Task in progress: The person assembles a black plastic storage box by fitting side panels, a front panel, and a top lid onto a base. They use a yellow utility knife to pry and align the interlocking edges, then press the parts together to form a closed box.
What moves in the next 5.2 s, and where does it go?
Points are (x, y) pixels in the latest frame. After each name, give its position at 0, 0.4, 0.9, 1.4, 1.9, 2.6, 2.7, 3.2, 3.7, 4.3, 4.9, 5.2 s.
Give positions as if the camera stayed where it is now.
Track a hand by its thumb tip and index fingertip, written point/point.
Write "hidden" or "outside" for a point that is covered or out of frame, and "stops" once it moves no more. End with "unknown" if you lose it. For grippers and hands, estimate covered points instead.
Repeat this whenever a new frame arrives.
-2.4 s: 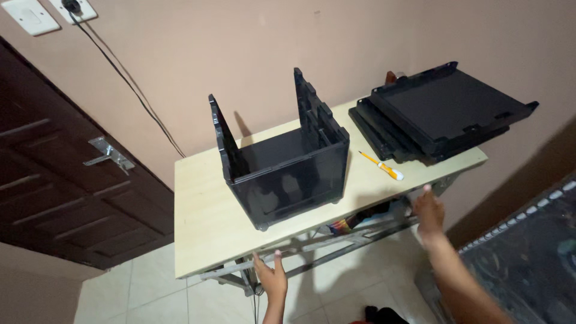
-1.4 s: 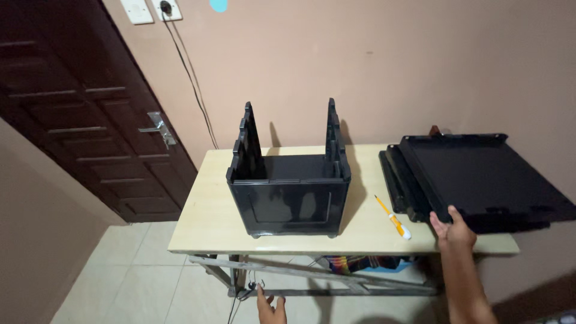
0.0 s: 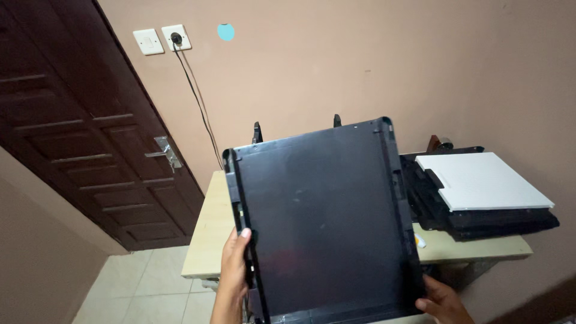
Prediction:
black plastic lid panel: (324, 227) (299, 209) (295, 188) (307, 211) (295, 217) (282, 199) (282, 199) (312, 197) (323, 239) (355, 290) outside outside
left hand: (247, 230)/(254, 220) (228, 238)/(240, 228) (238, 241)/(250, 225) (197, 248)/(234, 236) (220, 242)/(231, 233) (225, 253)/(241, 242) (225, 253)/(242, 241) (203, 249)/(219, 238) (234, 265)/(245, 263) (241, 293)/(254, 280) (245, 309)/(244, 284) (241, 318)/(240, 288)
right hand: (417, 296)/(411, 272) (400, 273)/(392, 253) (346, 265)/(348, 241) (393, 240)/(381, 220) (415, 223)/(379, 210) (326, 260)/(331, 236) (327, 261)/(331, 235) (368, 255)/(366, 231) (387, 277)/(379, 248) (440, 283)/(399, 273) outside/(395, 312) outside/(398, 320)

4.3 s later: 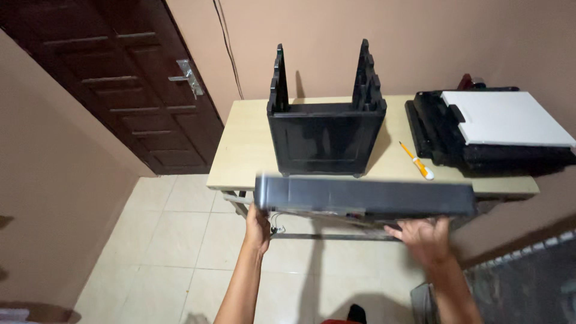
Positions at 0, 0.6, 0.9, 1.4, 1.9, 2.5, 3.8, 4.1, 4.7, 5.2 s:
black plastic lid panel: (362, 200) (329, 257) (326, 257) (331, 258) (332, 258) (332, 250) (318, 226) (324, 212) (339, 174) (342, 117)
left hand: (257, 202)/(268, 194) (260, 212)/(260, 195) (256, 216)/(256, 195) (251, 212)/(258, 193) (250, 214)/(256, 193) (254, 209)/(269, 208) (294, 233)/(275, 207) (262, 230)/(237, 211) (271, 213)/(268, 197) (282, 173)/(273, 146)
right hand: (443, 209)/(405, 201) (400, 260)/(395, 229) (394, 272)/(396, 233) (401, 275)/(405, 234) (404, 277)/(409, 235) (403, 262)/(402, 222) (370, 280)/(376, 254) (389, 261)/(389, 239) (408, 215)/(400, 200) (407, 151)/(400, 137)

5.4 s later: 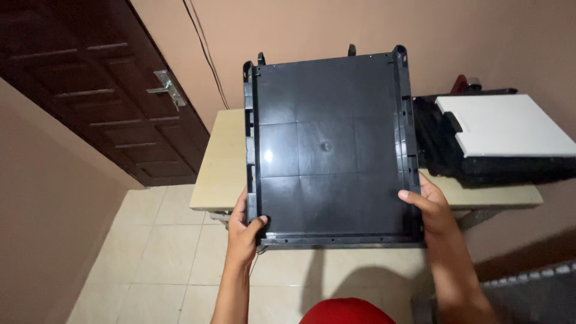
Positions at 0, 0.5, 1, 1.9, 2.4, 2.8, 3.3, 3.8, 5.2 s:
black plastic lid panel: (330, 148) (326, 123) (318, 94) (320, 80) (322, 81) (322, 81) (320, 84) stops
left hand: (265, 219)/(254, 184) (262, 196)/(247, 153) (252, 147)/(243, 109) (260, 128)/(255, 95) (264, 127)/(259, 96) (264, 127)/(259, 98) (263, 128)/(259, 99) (264, 130)/(263, 102) (266, 134)/(254, 131)
right hand: (403, 194)/(396, 170) (397, 169)/(391, 148) (386, 132)/(380, 125) (384, 110)/(377, 105) (382, 107)/(376, 103) (383, 108)/(376, 102) (382, 108)/(378, 105) (379, 111)/(375, 109) (385, 132)/(376, 123)

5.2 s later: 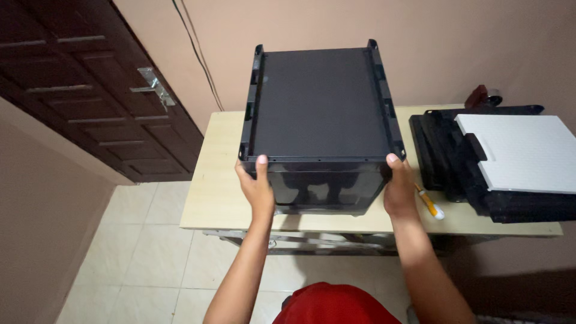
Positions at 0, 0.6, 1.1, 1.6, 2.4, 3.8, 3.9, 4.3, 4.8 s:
black plastic storage box body: (322, 187) (323, 188) (298, 185) (299, 185) (320, 170) (311, 179) stops
left hand: (259, 157)/(246, 151) (256, 157)/(247, 152) (228, 134)/(231, 131) (251, 133)/(227, 138) (320, 157)/(273, 154) (224, 134)/(229, 119) (225, 138)/(232, 123) (235, 162)/(235, 132) (232, 162)/(233, 134)
right hand: (394, 157)/(384, 143) (394, 159)/(388, 146) (351, 186)/(365, 166) (393, 150)/(388, 144) (408, 70)/(390, 73) (412, 137)/(392, 131) (410, 136)/(390, 130) (402, 178)/(408, 175) (422, 203)/(432, 198)

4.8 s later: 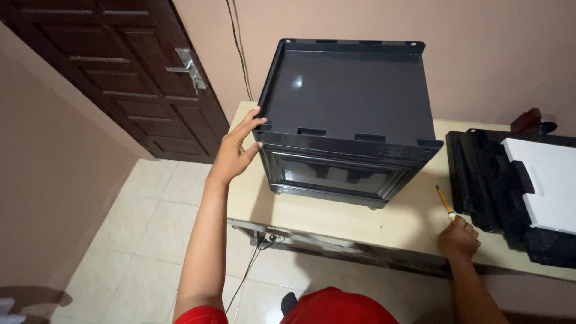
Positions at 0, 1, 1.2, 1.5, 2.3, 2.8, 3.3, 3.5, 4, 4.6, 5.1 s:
yellow and white screwdriver: (449, 209) (438, 222) (440, 217) (440, 211) (443, 210) (436, 210) (432, 211) (433, 209) (427, 210) (436, 223) (487, 174)
left hand: (258, 146)/(264, 119) (398, 161)/(409, 126) (398, 159)/(408, 127) (398, 158)/(408, 129) stops
right hand: (447, 221)/(458, 217) (424, 239)/(416, 225) (422, 235)/(414, 220) (421, 230)/(411, 216) (407, 240)/(414, 214) (400, 233)/(406, 216) (401, 232)/(402, 224) (400, 231)/(402, 224) (397, 230)/(399, 225) (407, 239)/(406, 236) (410, 180)/(424, 165)

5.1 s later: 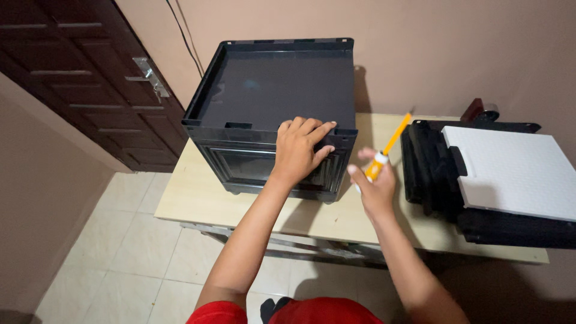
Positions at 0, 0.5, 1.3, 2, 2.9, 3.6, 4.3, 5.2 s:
black plastic lid panel: (278, 88) (278, 88) (276, 92) (281, 92) (276, 88) (282, 99) (282, 101) (292, 94)
black plastic storage box body: (268, 167) (268, 167) (273, 170) (271, 170) (270, 168) (272, 174) (269, 174) (305, 175)
yellow and white screwdriver: (383, 155) (370, 132) (382, 133) (390, 136) (375, 134) (372, 161) (374, 72) (406, 120)
left hand: (332, 149)/(334, 123) (331, 146)/(331, 118) (206, 141)/(197, 118) (216, 139)/(208, 119) (208, 138)/(202, 117) (263, 149)/(227, 149) (308, 142)/(255, 156) (245, 130)/(235, 109)
right hand: (352, 170)/(364, 155) (344, 146)/(358, 134) (356, 148)/(371, 137) (368, 146)/(381, 142) (352, 145)/(365, 135) (352, 169)/(353, 151) (361, 88)/(356, 77) (374, 130)/(386, 122)

